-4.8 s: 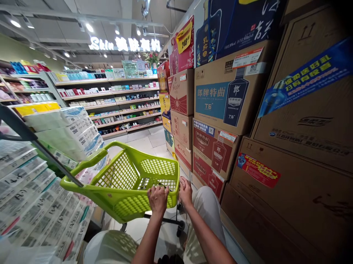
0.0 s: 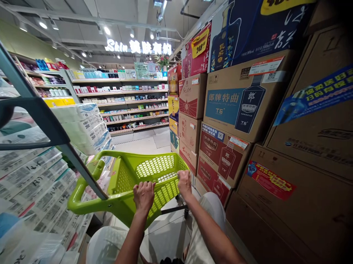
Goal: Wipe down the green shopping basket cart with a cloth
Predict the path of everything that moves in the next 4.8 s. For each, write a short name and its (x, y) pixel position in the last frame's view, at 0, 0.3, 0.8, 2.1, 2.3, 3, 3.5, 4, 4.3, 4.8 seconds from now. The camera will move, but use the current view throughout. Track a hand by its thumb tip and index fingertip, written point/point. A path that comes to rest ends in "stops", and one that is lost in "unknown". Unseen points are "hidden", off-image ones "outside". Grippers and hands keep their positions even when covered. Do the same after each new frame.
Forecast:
small grayish-purple cloth: hidden (188, 175) (184, 181) (167, 185) (171, 183) (159, 192) (157, 191) (151, 191) (144, 189) (159, 182)
left hand: (155, 182)/(152, 188) (155, 182)/(153, 188) (156, 181)/(154, 187) (146, 181)/(146, 194) (140, 182)/(140, 197) (134, 182)/(141, 187) (96, 198)/(104, 194) (102, 199)/(112, 194) (100, 203)/(113, 192) (106, 200)/(113, 187)

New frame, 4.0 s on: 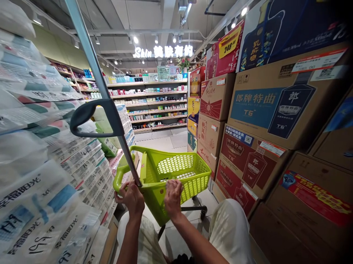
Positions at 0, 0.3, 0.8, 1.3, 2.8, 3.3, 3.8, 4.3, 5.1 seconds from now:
green shopping basket cart: (167, 180) (167, 179) (166, 177) (168, 175) (169, 175) (169, 177) (169, 175) (169, 176) (171, 174)
small grayish-purple cloth: (173, 185) (167, 182) (180, 178) (191, 180) (201, 186) (195, 186) (191, 184) (185, 183) (179, 187)
left hand: (134, 185)/(141, 182) (133, 188)/(141, 180) (139, 185)/(142, 176) (165, 177)/(162, 181) (168, 179)/(165, 184) (168, 179)/(166, 184) (168, 178)/(166, 183) (168, 179)/(167, 183) (172, 179)/(172, 182)
right hand: (170, 189)/(166, 182) (165, 186)/(159, 184) (178, 182)/(173, 180) (199, 176)/(201, 170) (205, 179)/(207, 174) (202, 179)/(203, 176) unknown

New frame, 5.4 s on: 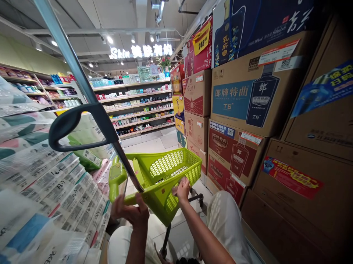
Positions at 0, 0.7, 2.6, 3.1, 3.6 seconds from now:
green shopping basket cart: (160, 180) (161, 176) (162, 176) (163, 175) (163, 173)
small grayish-purple cloth: (175, 191) (167, 188) (155, 207) (163, 200) (167, 200)
left hand: (137, 194)/(132, 187) (141, 188)/(141, 189) (145, 187)/(148, 187) (150, 186)/(153, 182) (154, 187)/(157, 180)
right hand: (181, 184)/(183, 180) (170, 186)/(170, 178) (161, 199)/(161, 189) (159, 200)/(162, 189) (166, 200)/(169, 189)

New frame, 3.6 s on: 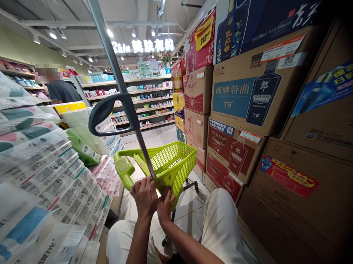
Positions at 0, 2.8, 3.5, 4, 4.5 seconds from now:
small grayish-purple cloth: (164, 194) (190, 160) (173, 170) (184, 166) hidden
left hand: (152, 182)/(154, 175) (152, 197)/(153, 184) (151, 187)/(150, 177) (166, 182)/(165, 176) (136, 187)/(134, 182)
right hand: (164, 195)/(167, 184) (189, 167)/(183, 164) (173, 175)/(167, 173) (187, 166)/(182, 166) unknown

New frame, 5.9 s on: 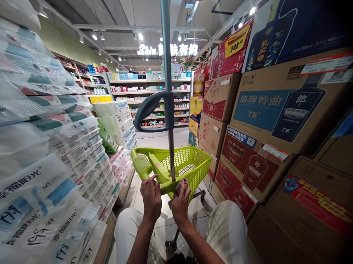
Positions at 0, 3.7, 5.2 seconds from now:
green shopping basket cart: (173, 169) (162, 169) (164, 167)
small grayish-purple cloth: (179, 189) hidden (192, 157)
left hand: (157, 183)/(159, 176) (159, 176)/(162, 181) (177, 180)/(178, 184)

